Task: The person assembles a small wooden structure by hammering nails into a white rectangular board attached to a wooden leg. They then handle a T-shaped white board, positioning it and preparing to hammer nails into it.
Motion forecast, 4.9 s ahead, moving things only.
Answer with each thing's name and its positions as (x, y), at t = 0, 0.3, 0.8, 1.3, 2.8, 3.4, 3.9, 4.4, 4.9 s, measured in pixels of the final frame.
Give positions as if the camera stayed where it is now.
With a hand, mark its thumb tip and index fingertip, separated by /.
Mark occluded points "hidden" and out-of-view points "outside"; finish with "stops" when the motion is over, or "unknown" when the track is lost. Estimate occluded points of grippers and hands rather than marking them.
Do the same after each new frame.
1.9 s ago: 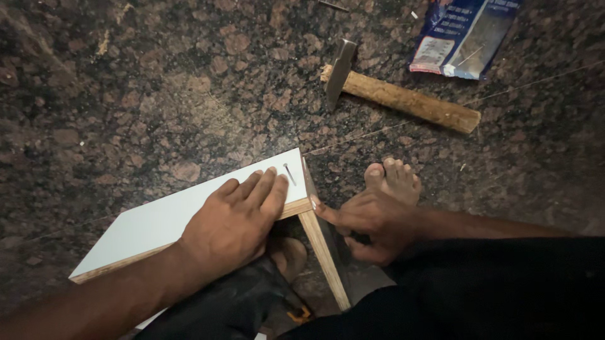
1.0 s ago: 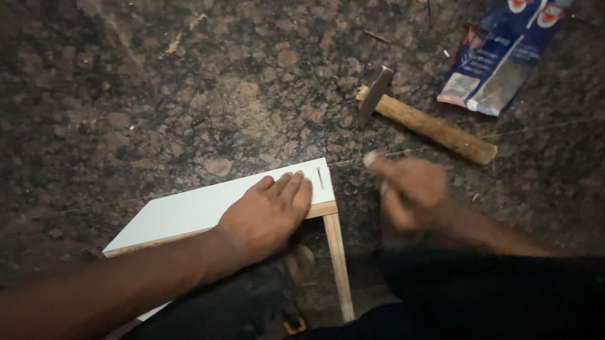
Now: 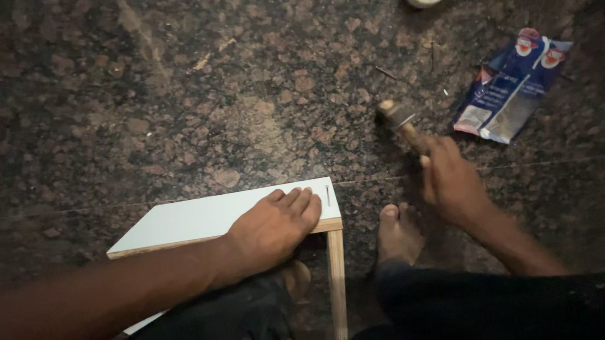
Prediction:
wooden-handled hammer: (423, 147) (462, 159) (444, 125) (428, 138) (414, 170) (425, 88) (418, 179) (473, 35) (394, 194)
white plywood board assembly with leg panel: (234, 215) (231, 219) (231, 216) (230, 215) (235, 211) (234, 208) (235, 208) (233, 203) (231, 200)
left hand: (297, 229)/(311, 198) (296, 229)/(310, 200) (295, 227)/(309, 198) (279, 234)/(307, 181) (285, 232)/(299, 191) (284, 231)/(299, 189) (285, 226)/(297, 192) (282, 230)/(294, 191) (282, 228)/(292, 189)
right hand: (425, 161)/(426, 140) (449, 157)/(440, 132) (435, 139)/(427, 83) (424, 159)/(414, 104) (412, 188)/(387, 135) (420, 130)/(411, 91) (446, 97)/(430, 51) (441, 80)/(426, 49) (381, 181)/(339, 137)

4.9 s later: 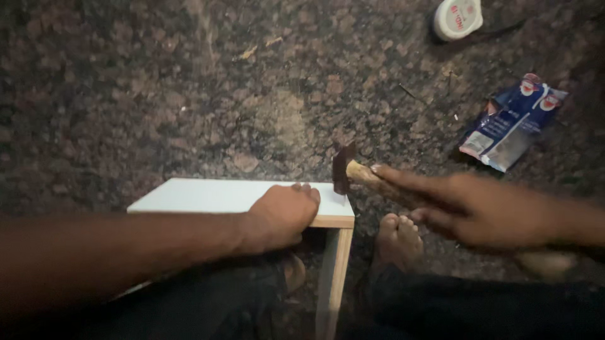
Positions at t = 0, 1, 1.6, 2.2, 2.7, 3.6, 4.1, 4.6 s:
wooden-handled hammer: (425, 204) (442, 170) (444, 177) (443, 187) (446, 187) (455, 176) (448, 190) (458, 173)
left hand: (295, 234)/(308, 195) (291, 230)/(312, 188) (295, 229)/(318, 188) (297, 228)/(315, 193) (292, 232)/(321, 182) stops
right hand: (408, 193)/(371, 147) (428, 181)/(421, 127) (432, 191)/(420, 138) (428, 199)/(410, 146) (428, 199)/(409, 145) (435, 182)/(412, 125) (434, 198)/(407, 148) (445, 186)/(419, 132)

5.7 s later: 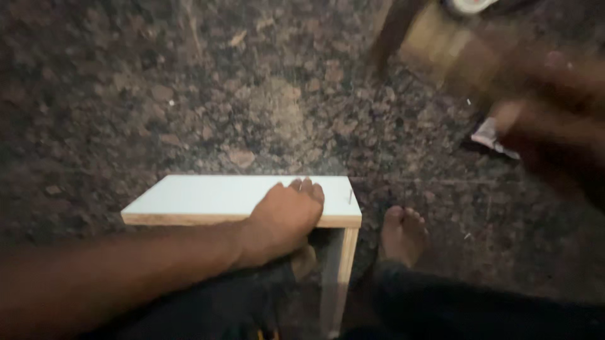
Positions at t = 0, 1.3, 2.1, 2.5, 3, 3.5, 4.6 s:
wooden-handled hammer: (492, 80) (452, 184) (455, 192) (457, 189) (445, 209) (472, 144) (452, 221)
left hand: (299, 231)/(308, 199) (306, 225)/(341, 191) (309, 219)/(316, 193) (306, 218)/(313, 197) (302, 220)/(312, 197) (300, 224)/(311, 196) (308, 223)/(316, 198)
right hand: (475, 134)/(463, 84) (440, 194)/(446, 143) (443, 213)/(424, 151) (446, 208)/(420, 153) (435, 217)/(401, 168) (464, 198)/(429, 151) (435, 229)/(406, 180)

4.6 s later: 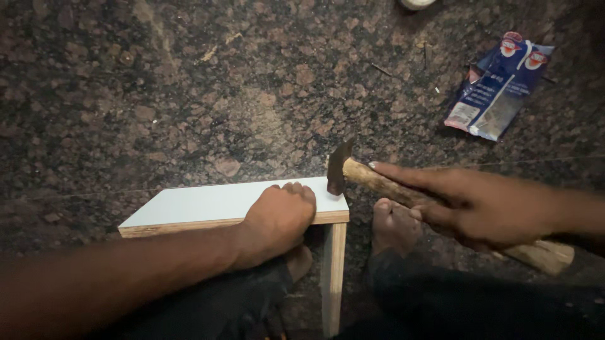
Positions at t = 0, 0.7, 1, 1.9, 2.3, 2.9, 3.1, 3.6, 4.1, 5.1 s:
wooden-handled hammer: (430, 204) (433, 204) (467, 99) (457, 90) (503, 76) (465, 127) (470, 145) (464, 146) (452, 152) (427, 196)
white plywood board assembly with leg panel: (240, 204) (244, 199) (243, 203) (244, 202) (240, 199) (236, 209) (246, 217) (233, 216) (231, 215) (237, 198)
left hand: (296, 221)/(302, 196) (298, 224)/(305, 197) (296, 226)/(303, 199) (296, 226)/(302, 198) (295, 229)/(302, 201) (295, 235)/(297, 201) (313, 247)/(334, 193) (345, 201)/(318, 202) (333, 212)/(325, 210) (281, 218)/(284, 195)
right hand: (413, 213)/(384, 169) (418, 213)/(388, 163) (447, 137)/(447, 138) (448, 132)/(435, 89) (471, 123)/(467, 98) (451, 140)/(447, 79) (447, 153)/(448, 93) (447, 155)/(451, 101) (437, 161)/(441, 112) (412, 199)/(383, 157)

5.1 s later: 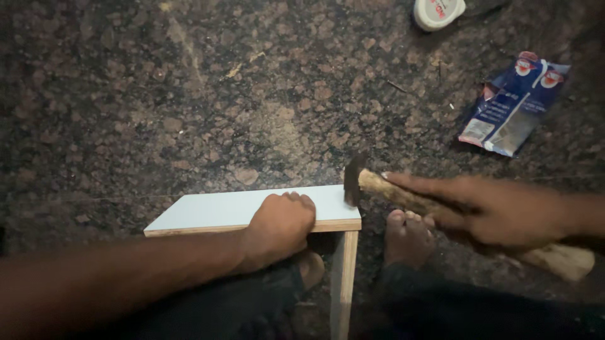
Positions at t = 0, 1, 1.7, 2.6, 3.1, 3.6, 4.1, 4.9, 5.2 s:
wooden-handled hammer: (444, 215) (455, 104) (506, 73) (458, 166) (552, 56) (449, 220) (484, 54) (509, 225) (515, 240)
white plywood board assembly with leg panel: (257, 210) (254, 207) (255, 202) (257, 206) (257, 201) (258, 206) (253, 202) (264, 241) (271, 237)
left hand: (298, 230)/(301, 207) (298, 234)/(299, 218) (299, 232)/(300, 219) (302, 232)/(303, 215) (300, 235)/(302, 221) (303, 232)/(305, 217) (297, 230)/(299, 216) (349, 248)/(355, 230) (361, 231)/(359, 234)
right hand: (428, 217)/(399, 174) (458, 119)/(443, 106) (437, 216)/(413, 196) (430, 199)/(421, 190) (503, 127)/(492, 128) (435, 172)/(434, 152) (414, 209)/(399, 177) (492, 241)/(525, 205) (493, 251)/(504, 254)

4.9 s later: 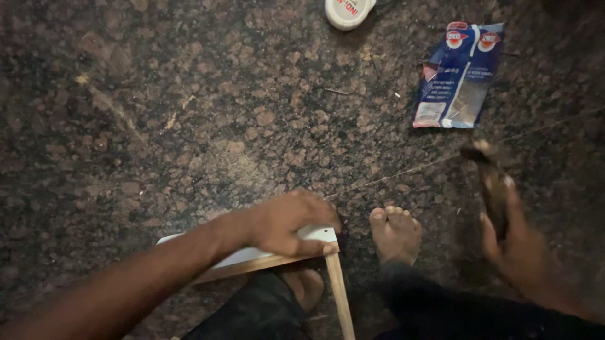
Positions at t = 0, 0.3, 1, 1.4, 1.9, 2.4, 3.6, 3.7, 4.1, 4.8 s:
wooden-handled hammer: (495, 203) (511, 216) (534, 223) (520, 236) hidden hidden (502, 285) stops
white plywood board assembly with leg panel: (246, 255) (251, 251) (241, 258) (201, 180) hidden hidden outside outside hidden hidden
left hand: (328, 250)/(336, 231) (337, 232)/(339, 234) (288, 265)/(287, 239) (248, 200)/(250, 182) unknown
right hand: (484, 221)/(510, 180) (492, 229)/(504, 231) (463, 234)/(468, 235) (360, 233)/(365, 230) (314, 218)/(320, 213) (328, 210)/(334, 204) (466, 214)/(471, 213) (486, 224)/(491, 222) (396, 253)/(413, 186) outside/(105, 257)

